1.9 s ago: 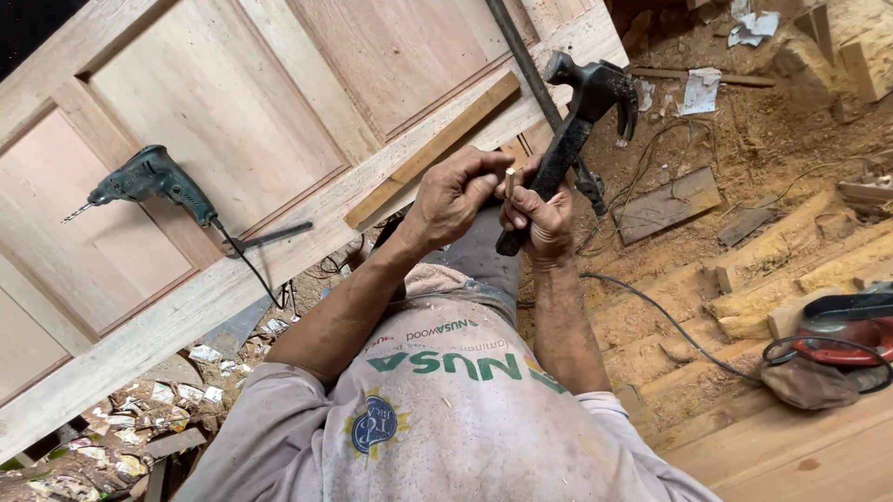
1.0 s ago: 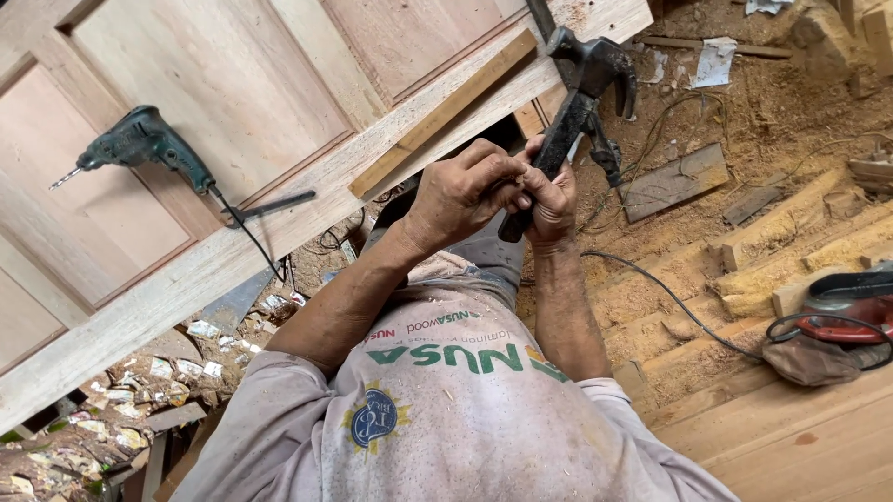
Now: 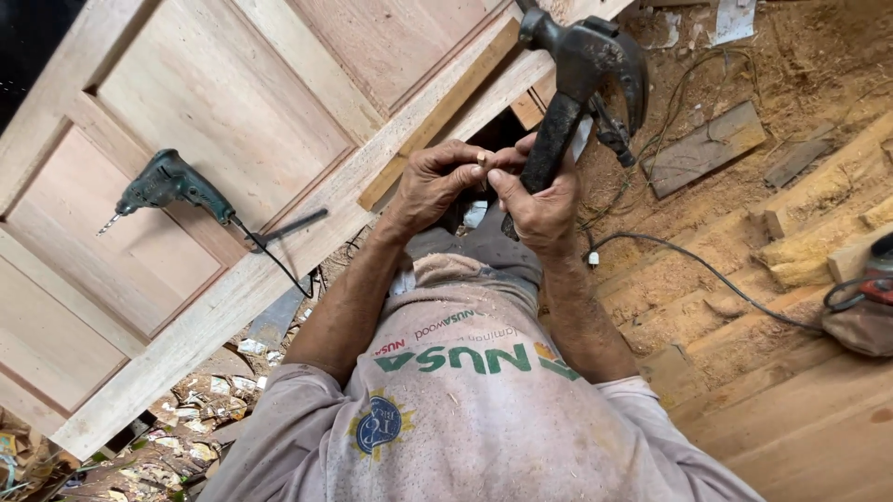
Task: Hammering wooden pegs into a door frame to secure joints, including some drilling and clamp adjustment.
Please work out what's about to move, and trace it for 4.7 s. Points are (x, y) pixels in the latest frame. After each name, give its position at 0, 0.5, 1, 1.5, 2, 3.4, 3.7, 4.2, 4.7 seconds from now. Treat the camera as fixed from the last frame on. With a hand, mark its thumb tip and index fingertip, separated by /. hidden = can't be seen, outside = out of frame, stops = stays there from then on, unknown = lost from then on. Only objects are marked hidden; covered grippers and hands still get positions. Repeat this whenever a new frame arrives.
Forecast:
black claw hammer: (565, 112) (559, 100) (549, 93) (515, 125) (486, 124) (466, 119) (472, 121) (470, 120) (466, 115)
small wooden peg: (481, 159) (490, 151) (480, 137) (437, 97) (442, 107) (442, 113) stops
left hand: (491, 171)/(495, 160) (493, 156)/(497, 141) (486, 135)/(491, 119) (434, 97)/(434, 109) (439, 95)/(437, 122) (439, 111)/(433, 122) (434, 107)/(434, 123) (441, 111)/(438, 119) (434, 117)/(431, 117)
right hand: (492, 171)/(520, 149) (488, 151)/(520, 128) (487, 142)/(514, 120) (511, 156)/(524, 125) (488, 147)/(493, 117) (468, 143)/(471, 111) (475, 148)/(478, 118) (475, 151)/(481, 121) (469, 144)/(474, 115)

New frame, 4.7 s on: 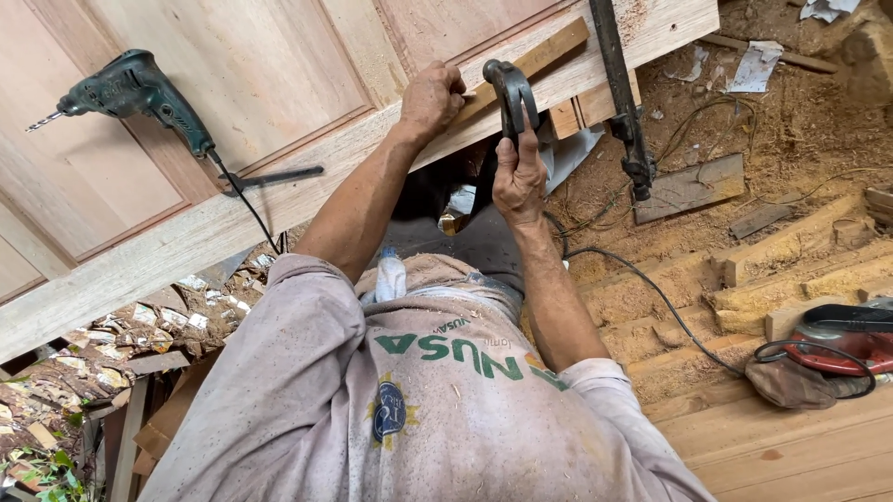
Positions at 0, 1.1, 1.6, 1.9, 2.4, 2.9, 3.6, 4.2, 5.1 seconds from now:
black claw hammer: (511, 112) (621, 130) (764, 118) (803, 118) (774, 130) (768, 128) (762, 40) (748, 3) outside
small wooden peg: (467, 96) (513, 82) outside hidden hidden hidden hidden hidden outside
left hand: (463, 96)/(461, 95) (517, 83)/(510, 75) outside outside outside outside (653, 1)/outside outside (497, 49)/(495, 25)
right hand: (505, 143)/(521, 114) (597, 154)/(615, 124) (746, 137)/(739, 139) (781, 137)/(775, 142) (753, 149)/(753, 140) (750, 146)/(748, 139) (756, 77)/(779, 38) (731, 49)/(765, 5) (806, 20)/outside

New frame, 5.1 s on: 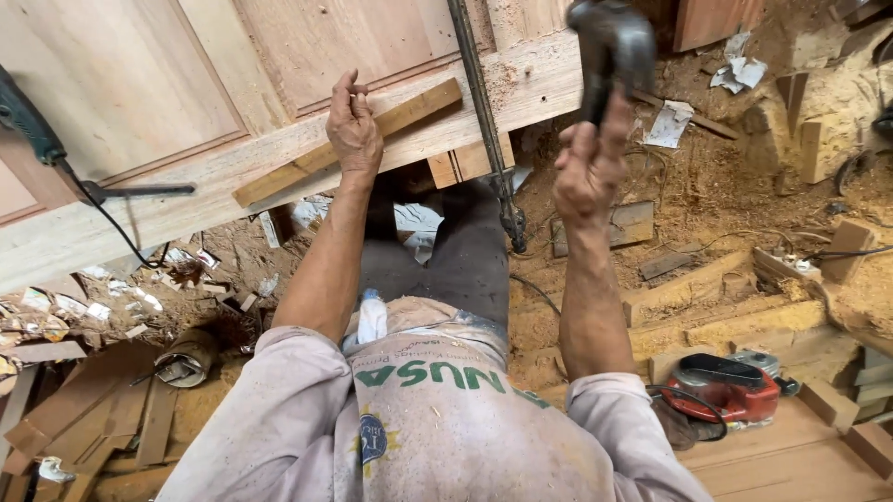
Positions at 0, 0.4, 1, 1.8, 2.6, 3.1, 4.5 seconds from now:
black claw hammer: (603, 72) (547, 100) (553, 96) (600, 83) (599, 109) (545, 96) (411, 185)
small wooden peg: hidden hidden hidden (365, 121) (365, 117) (362, 120) (270, 119)
left hand: (356, 93)/(352, 70) (363, 99)/(361, 78) (375, 114)/(366, 98) (369, 117)/(365, 117) (367, 118)/(364, 121) (366, 118)/(364, 121) (262, 118)/(276, 113)
right hand: (595, 128)/(626, 93) (553, 138)/(557, 119) (561, 130)/(574, 98) (587, 133)/(614, 102) (572, 149)/(583, 130) (548, 133)/(559, 104) (389, 221)/(416, 191)

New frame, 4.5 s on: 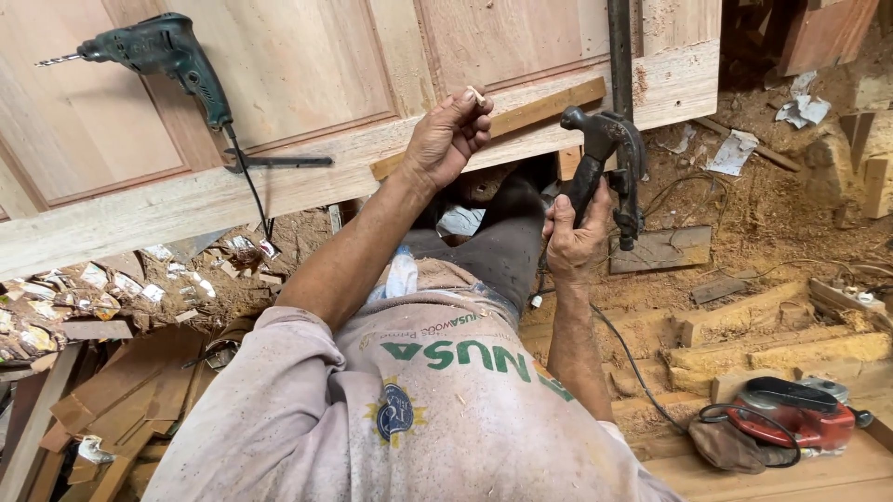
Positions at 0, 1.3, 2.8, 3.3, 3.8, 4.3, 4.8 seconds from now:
black claw hammer: (592, 165) (550, 148) (565, 167) (568, 164) (589, 137) (535, 151) (531, 140)
small wooden peg: (476, 96) (502, 184) hidden hidden (517, 135) (497, 116) (499, 119)
left hand: (472, 94)/(480, 92) (508, 181)/(514, 179) (533, 205)/(537, 188) (544, 208)/(546, 183) (520, 135)/(508, 137) (500, 116)/(488, 121) (500, 113)/(487, 121)
right hand: (565, 197)/(592, 172) (516, 185)/(541, 173) (532, 196)/(540, 181) (537, 193)/(545, 177) (557, 171)/(570, 166) (523, 176)/(544, 153) (518, 162)/(536, 138)

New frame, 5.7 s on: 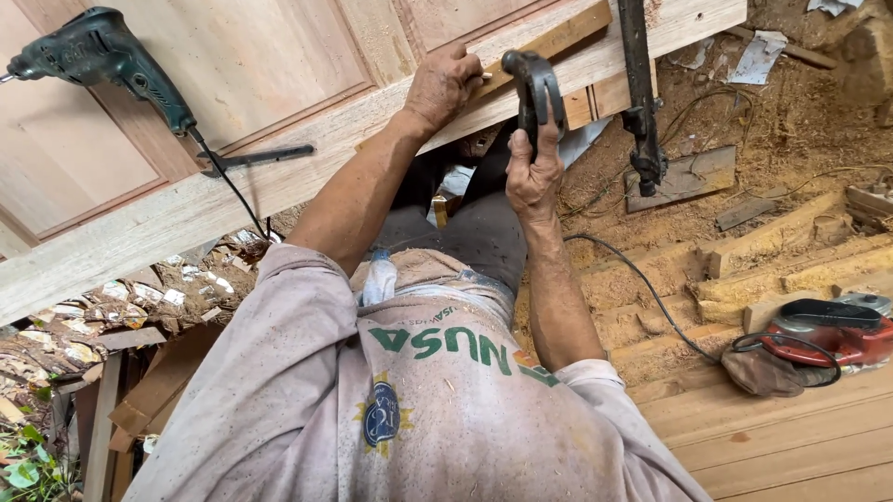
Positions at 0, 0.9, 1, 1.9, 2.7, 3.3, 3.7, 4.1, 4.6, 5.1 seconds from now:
black claw hammer: (534, 100) (517, 102) (514, 105) (529, 101) (549, 156) (707, 194) (757, 227) (764, 225) (756, 215) (753, 208)
small wooden peg: (486, 75) (483, 77) (477, 81) (475, 78) (523, 79) (661, 34) (737, 9) outside hidden hidden
left hand: (482, 74)/(473, 81) (483, 81)/(470, 81) (479, 83)/(469, 83) (466, 86)/(469, 77) (528, 88)/(519, 78) (709, 18)/(723, 11) (720, 12)/(721, 2) outside (727, 6)/(719, 0) (733, 7)/(719, 3)
right hand: (521, 135)/(546, 103) (506, 132)/(525, 95) (509, 131)/(526, 98) (513, 133)/(540, 103) (536, 181)/(542, 161) (683, 209)/(678, 215) (736, 227)/(730, 229) (737, 228)/(736, 228) (733, 218)/(729, 219) (731, 212)/(726, 214)

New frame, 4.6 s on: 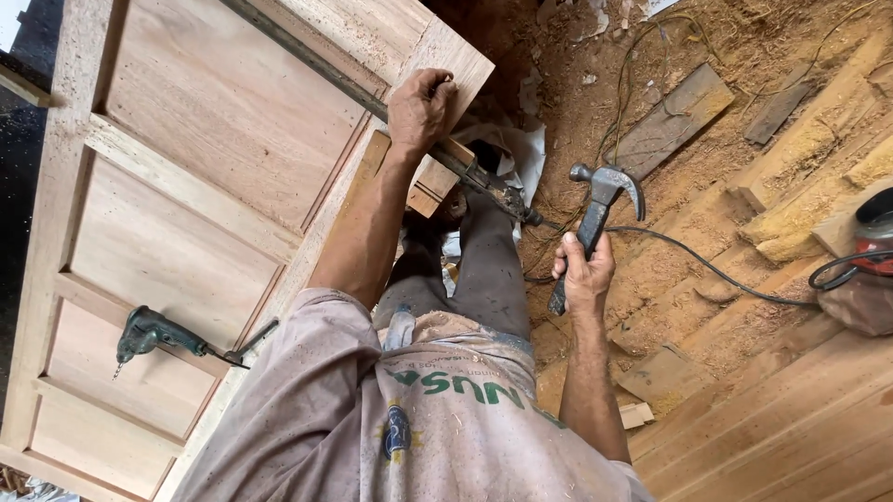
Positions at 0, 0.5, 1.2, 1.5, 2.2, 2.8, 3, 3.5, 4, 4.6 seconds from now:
black claw hammer: (593, 220) (588, 215) (497, 117) (476, 105) (473, 88) (471, 85) (529, 123) (470, 86) (454, 115) (464, 104)
left hand: (453, 81)/(450, 76) (455, 81)/(448, 81) (451, 88)/(449, 87) (448, 89)/(448, 95) (331, 164)/(293, 165) (337, 164)/(304, 158) stops
right hand: (569, 236)/(573, 234) (565, 231)/(569, 230) (504, 159)/(512, 121) (484, 145)/(488, 108) (494, 135)/(484, 104) (490, 130)/(484, 98) (514, 173)/(529, 128) (492, 130)/(487, 98) (477, 144)/(465, 116) (486, 137)/(475, 108)

